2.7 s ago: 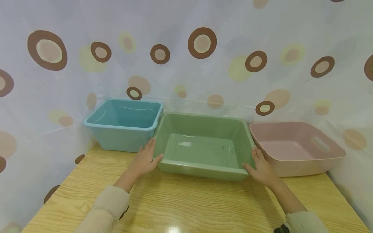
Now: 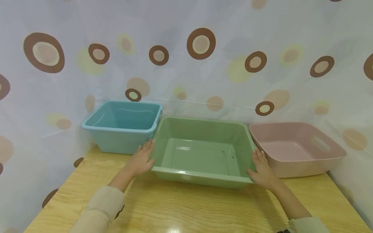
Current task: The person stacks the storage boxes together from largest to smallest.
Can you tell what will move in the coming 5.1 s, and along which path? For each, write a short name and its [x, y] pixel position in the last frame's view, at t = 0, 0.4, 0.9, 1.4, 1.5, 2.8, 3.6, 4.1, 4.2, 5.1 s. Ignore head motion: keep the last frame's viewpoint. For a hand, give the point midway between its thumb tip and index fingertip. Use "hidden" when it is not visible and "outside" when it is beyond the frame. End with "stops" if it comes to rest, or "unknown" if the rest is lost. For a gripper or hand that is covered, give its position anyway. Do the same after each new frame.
large green plastic box: [203, 153] [203, 153] [203, 155] [204, 157] [204, 157] [204, 160] [204, 161] stops
left hand: [159, 148] [159, 149] [158, 151] [158, 153] [158, 153] [157, 157] [156, 159] unknown
right hand: [252, 159] [252, 159] [253, 161] [254, 163] [254, 163] [256, 166] [256, 167] [256, 168] [257, 168] [258, 171]

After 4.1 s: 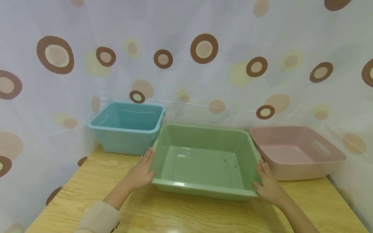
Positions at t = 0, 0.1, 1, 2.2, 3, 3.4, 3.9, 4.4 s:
large green plastic box: [206, 162] [206, 162] [206, 164] [207, 167] [206, 169] stops
right hand: [256, 169] [257, 170] [258, 173] [259, 176] [261, 179] stops

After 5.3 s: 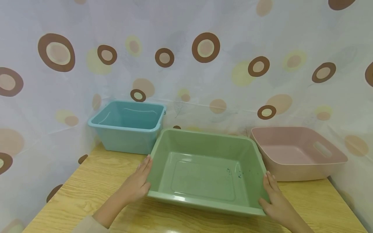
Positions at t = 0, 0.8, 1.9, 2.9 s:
left hand: [156, 167] [156, 167] [169, 162] [199, 149]
right hand: [263, 183] [263, 181] [271, 178] [317, 175]

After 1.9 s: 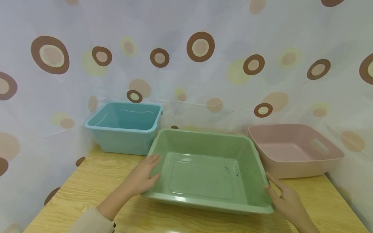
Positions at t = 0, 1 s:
left hand: [166, 162] [195, 148]
right hand: [267, 176] [313, 171]

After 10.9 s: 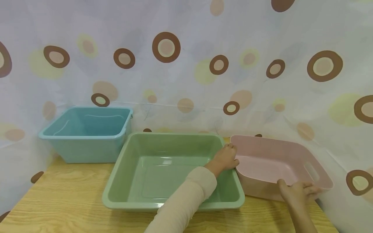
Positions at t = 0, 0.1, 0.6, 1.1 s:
right hand: [297, 178] [298, 179] [298, 177] [313, 163]

